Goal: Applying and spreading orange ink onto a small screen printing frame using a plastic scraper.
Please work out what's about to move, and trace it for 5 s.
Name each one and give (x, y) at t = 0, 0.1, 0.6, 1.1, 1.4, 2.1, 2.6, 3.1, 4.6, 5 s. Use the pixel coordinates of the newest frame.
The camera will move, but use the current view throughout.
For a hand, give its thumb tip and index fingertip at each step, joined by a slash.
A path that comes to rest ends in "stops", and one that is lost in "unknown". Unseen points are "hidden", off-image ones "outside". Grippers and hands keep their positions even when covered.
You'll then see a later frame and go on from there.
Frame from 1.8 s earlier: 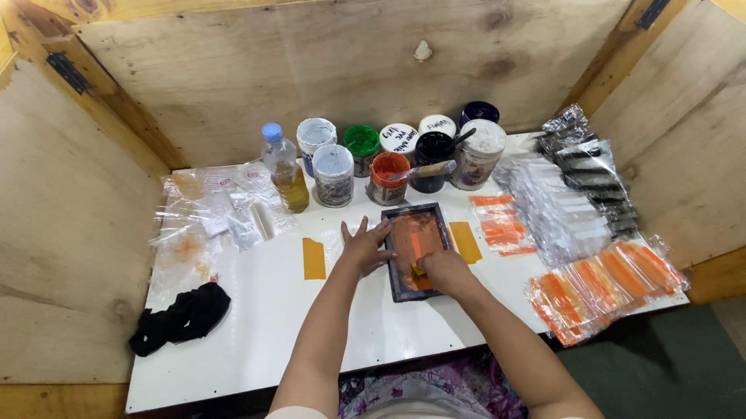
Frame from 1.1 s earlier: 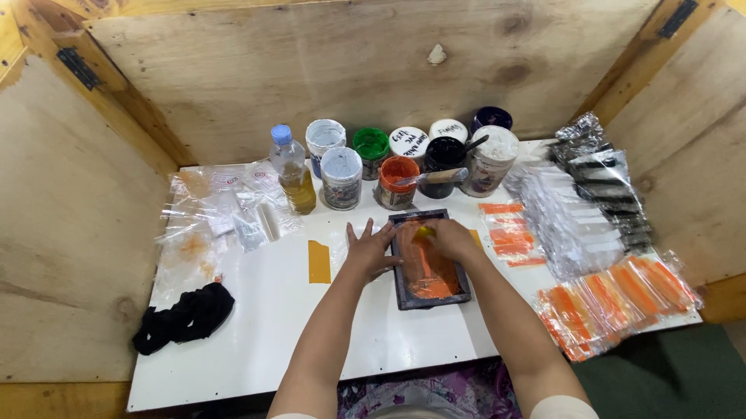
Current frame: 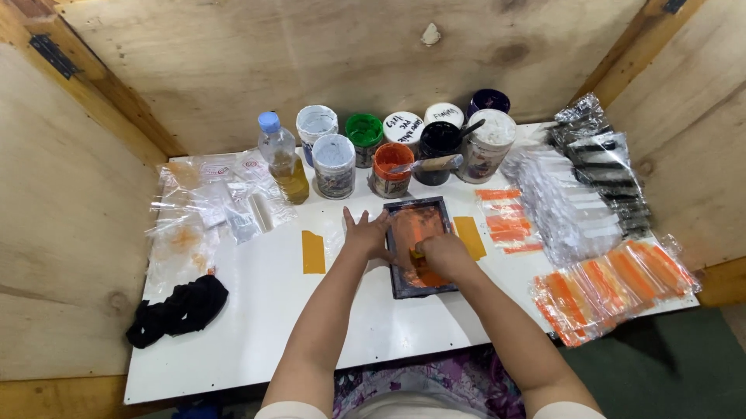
small yellow plastic scraper: (417, 253) (418, 263) (423, 264) (418, 216) (414, 224) (415, 276) (420, 217) (425, 252) (416, 246) (421, 269)
right hand: (427, 260)/(420, 255) (432, 264)/(421, 261) (428, 268)/(423, 266) (424, 220)/(416, 216) (425, 225)/(423, 231) (431, 274)/(420, 274) (429, 222)/(421, 222) (433, 264)/(429, 256) (432, 251)/(424, 248) (436, 279)/(423, 269)

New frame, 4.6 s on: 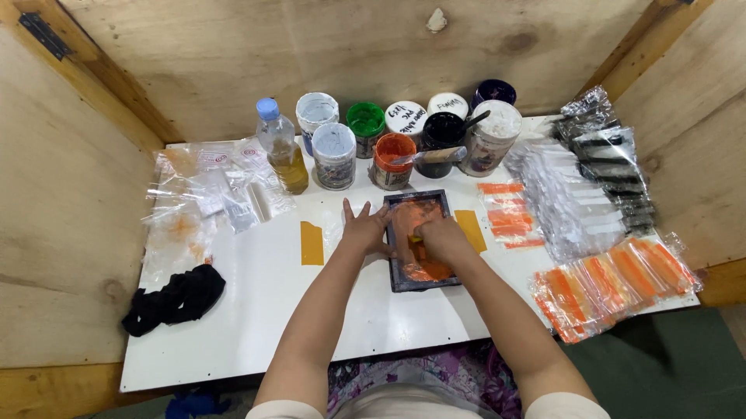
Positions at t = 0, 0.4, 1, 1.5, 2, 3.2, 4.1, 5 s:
small yellow plastic scraper: (416, 239) (420, 262) (413, 205) (417, 238) (423, 246) (432, 253) (417, 238) (433, 271)
left hand: (398, 256)/(391, 214) (400, 257)/(392, 215) (400, 257)/(392, 215) (399, 257)/(392, 215) (401, 257)/(392, 214) (400, 257)/(391, 214) (400, 256)/(392, 213) (379, 244)/(377, 227)
right hand: (432, 244)/(424, 242) (435, 273)/(422, 262) (421, 206)/(416, 208) (429, 245)/(421, 242) (425, 253)/(425, 253) (432, 260)/(429, 258) (427, 257)/(419, 242) (434, 285)/(434, 273)

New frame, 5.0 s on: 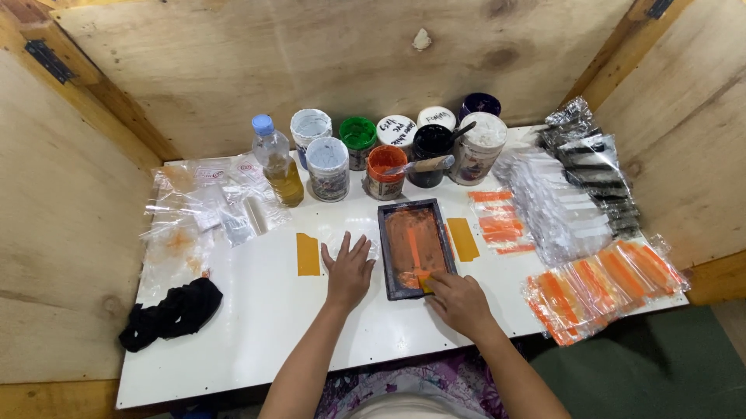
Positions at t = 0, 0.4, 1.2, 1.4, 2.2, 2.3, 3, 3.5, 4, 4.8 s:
small yellow plastic scraper: (427, 283) (436, 283) (436, 283) (436, 283) (436, 283) (436, 283) (438, 281) (503, 272) (418, 284) (393, 283)
dark screen printing frame with orange ink: (416, 248) (416, 248) (416, 248) (417, 249) (417, 248) (417, 248) (417, 246) (490, 233) (399, 250) (379, 251)
right hand: (428, 297)/(428, 285) (449, 267)/(459, 258) (452, 267)/(455, 265) (452, 266)/(454, 265) (453, 265)/(455, 266) (452, 264)/(454, 266) (453, 265)/(455, 267) (522, 262)/(522, 262) (432, 268)/(434, 263) (409, 270)/(414, 264)

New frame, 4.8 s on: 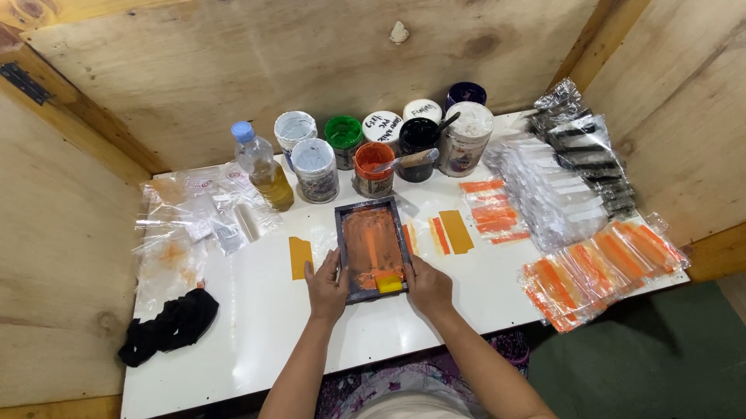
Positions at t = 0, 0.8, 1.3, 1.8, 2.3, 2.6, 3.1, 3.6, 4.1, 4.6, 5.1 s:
small yellow plastic scraper: (389, 283) (389, 283) (389, 283) (389, 283) (389, 283) (389, 283) (388, 282) (385, 280) (384, 268) (385, 262) (385, 280)
left hand: (346, 268)/(340, 249) (346, 266)/(343, 249) (347, 265)/(343, 248) (346, 263)/(344, 248) (343, 263)/(342, 250) (345, 267)/(342, 252) (347, 262)/(339, 245) (353, 268)/(345, 246) (368, 276)/(342, 243) (364, 300)/(349, 244) (366, 301)/(345, 239)
right hand: (405, 266)/(409, 260) (407, 264)/(410, 256) (408, 264)/(412, 253) (409, 268)/(412, 254) (408, 272)/(410, 256) (407, 272)/(408, 257) (387, 292)/(389, 276) (392, 291)/(387, 282) (390, 273)/(383, 265) (391, 263)/(387, 263) (392, 278)/(396, 283)

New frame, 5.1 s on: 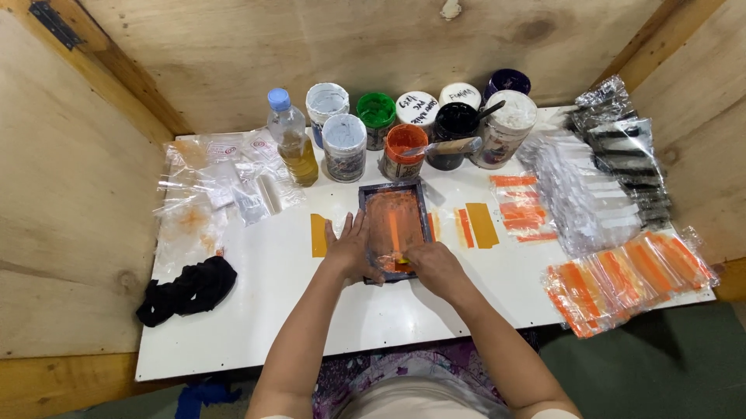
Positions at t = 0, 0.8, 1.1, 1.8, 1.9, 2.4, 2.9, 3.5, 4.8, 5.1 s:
small yellow plastic scraper: (403, 263) (391, 209) (390, 222) (398, 205) (395, 202) (393, 223) (400, 255) (393, 201) (397, 203) (398, 211)
right hand: (411, 261)/(415, 267) (391, 207)/(390, 205) (396, 234)/(396, 230) (407, 207)/(406, 207) (398, 202)/(396, 203) (404, 235)/(398, 230) (405, 262)/(401, 255) (398, 204)/(396, 203) (403, 204)/(396, 201) (405, 212)/(406, 216)

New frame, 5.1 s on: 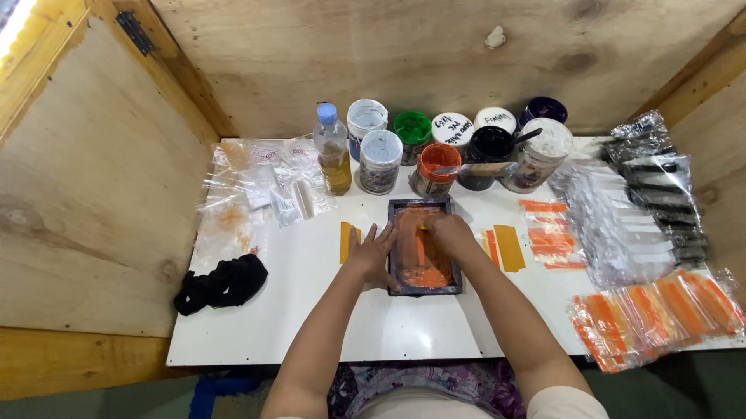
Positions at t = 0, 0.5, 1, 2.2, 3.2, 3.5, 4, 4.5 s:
small yellow plastic scraper: (423, 227) (421, 259) (424, 225) (420, 263) (416, 250) (417, 269) (430, 214) (426, 234)
right hand: (430, 228)/(431, 232) (431, 262)/(424, 259) (428, 227)/(422, 226) (423, 273)/(418, 268) (421, 260)/(421, 255) (429, 273)/(421, 269) (436, 218)/(429, 214) (434, 240)/(434, 238)

